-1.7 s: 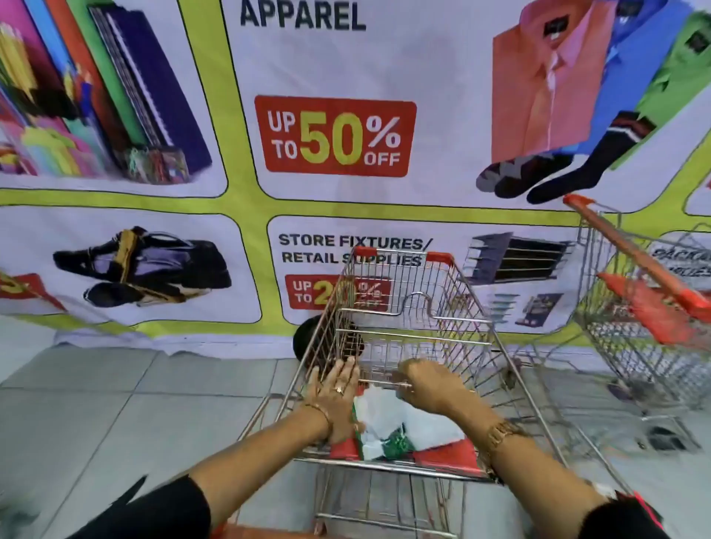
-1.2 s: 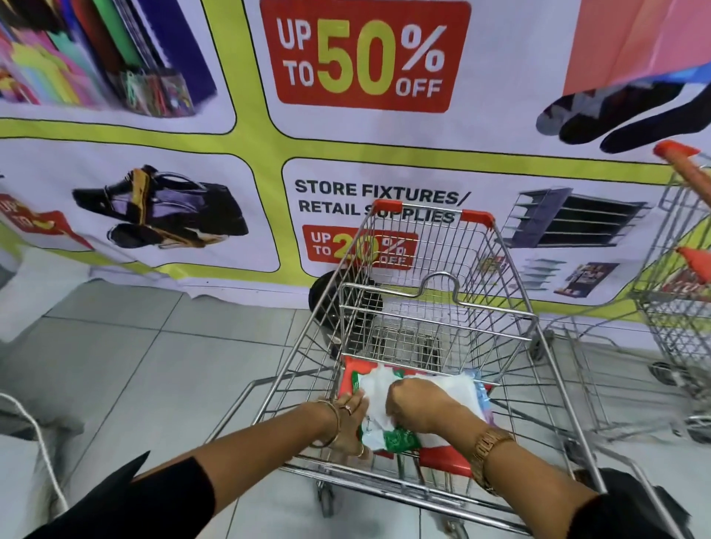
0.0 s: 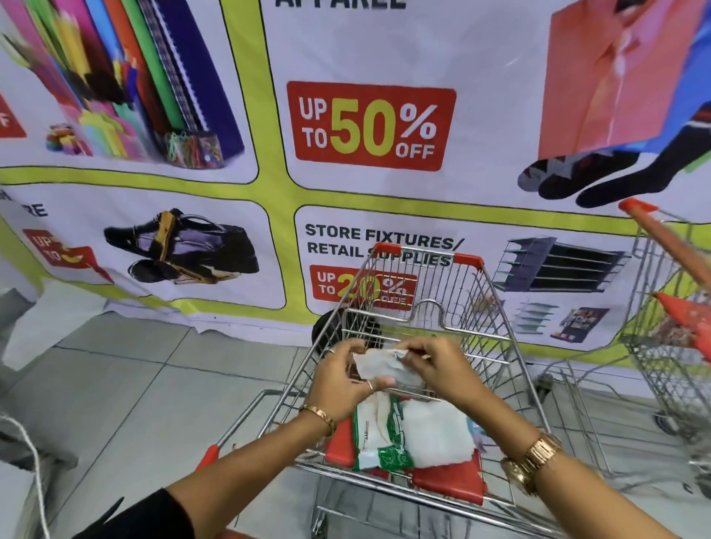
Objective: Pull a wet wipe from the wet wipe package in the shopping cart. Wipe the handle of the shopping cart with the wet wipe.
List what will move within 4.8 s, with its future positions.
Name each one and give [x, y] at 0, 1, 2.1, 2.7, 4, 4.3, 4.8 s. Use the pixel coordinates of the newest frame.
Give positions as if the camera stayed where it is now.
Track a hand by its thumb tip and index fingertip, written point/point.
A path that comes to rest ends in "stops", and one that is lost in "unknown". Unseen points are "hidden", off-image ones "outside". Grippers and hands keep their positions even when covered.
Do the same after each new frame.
white wet wipe: [386, 367] [423, 458] outside outside outside outside outside
left hand: [395, 380]/[369, 344] [303, 399]/[337, 385] outside [273, 466]/[275, 409] [261, 458]/[249, 410] [257, 456]/[244, 408] [260, 460]/[250, 408]
right hand: [402, 354]/[390, 351] [549, 425]/[538, 408] outside outside outside outside outside

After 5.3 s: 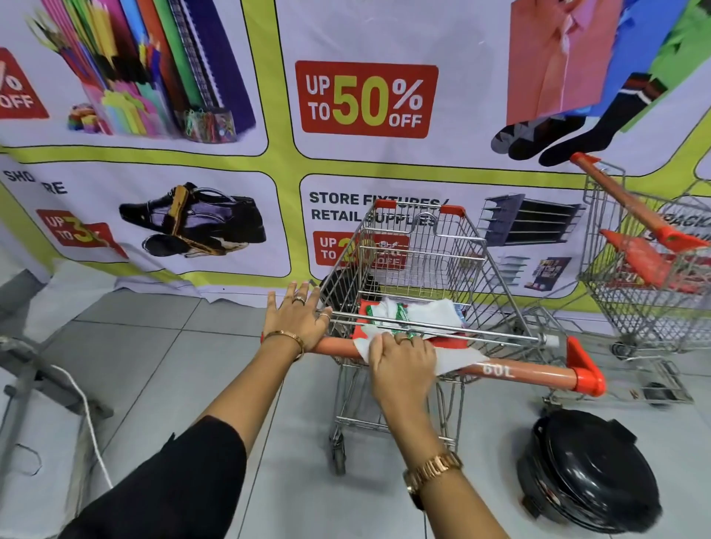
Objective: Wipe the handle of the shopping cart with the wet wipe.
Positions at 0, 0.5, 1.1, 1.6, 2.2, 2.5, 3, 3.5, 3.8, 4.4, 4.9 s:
white wet wipe: [420, 355] [511, 365] [478, 363] [532, 370] [543, 371] [451, 363] [509, 369] [518, 373] [431, 361] [475, 366] [493, 365]
left hand: [326, 305]/[316, 282] [358, 311]/[344, 283] [365, 313]/[352, 288] [364, 314]/[351, 290] [364, 314]/[351, 292] [363, 314]/[351, 293] [362, 314]/[349, 293] [318, 312]/[311, 287] stops
right hand: [382, 336]/[383, 360] [473, 347]/[467, 362] [430, 343]/[432, 357] [486, 352]/[486, 350] [511, 359]/[508, 365] [416, 342]/[414, 363] [467, 346]/[464, 356] [474, 357]/[476, 364] [388, 339]/[393, 356] [428, 350]/[436, 346] [452, 367]/[448, 341]

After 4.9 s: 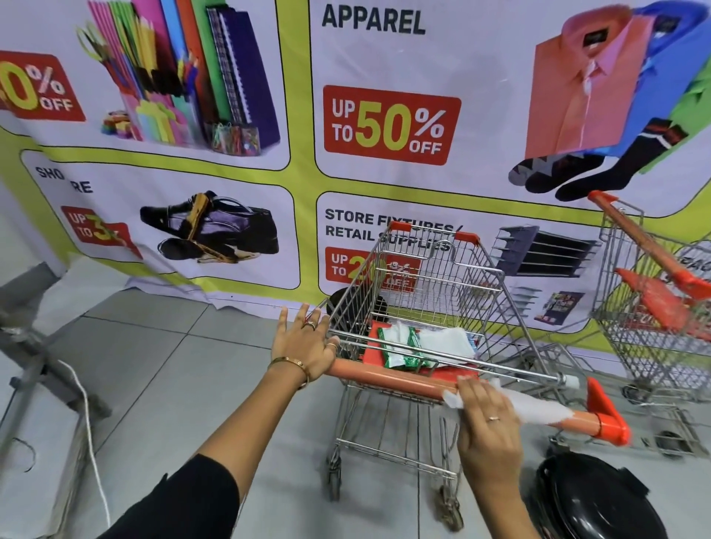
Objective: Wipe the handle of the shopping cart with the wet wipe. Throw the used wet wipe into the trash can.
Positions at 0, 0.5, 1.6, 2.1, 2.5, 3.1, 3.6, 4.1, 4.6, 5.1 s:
white wet wipe: [509, 403] [404, 385] [561, 419] [486, 404] [501, 408] [439, 357] [642, 381] outside outside outside
left hand: [334, 333]/[328, 308] [333, 333]/[328, 309] [333, 333]/[329, 311] [335, 333]/[332, 311] [332, 333]/[330, 309] [403, 364]/[419, 328] [574, 366]/[573, 356] outside outside outside
right hand: [465, 402]/[463, 374] [376, 388]/[369, 374] [501, 408]/[504, 393] [445, 398]/[444, 375] [456, 394]/[459, 380] [465, 342]/[457, 333] outside outside outside outside

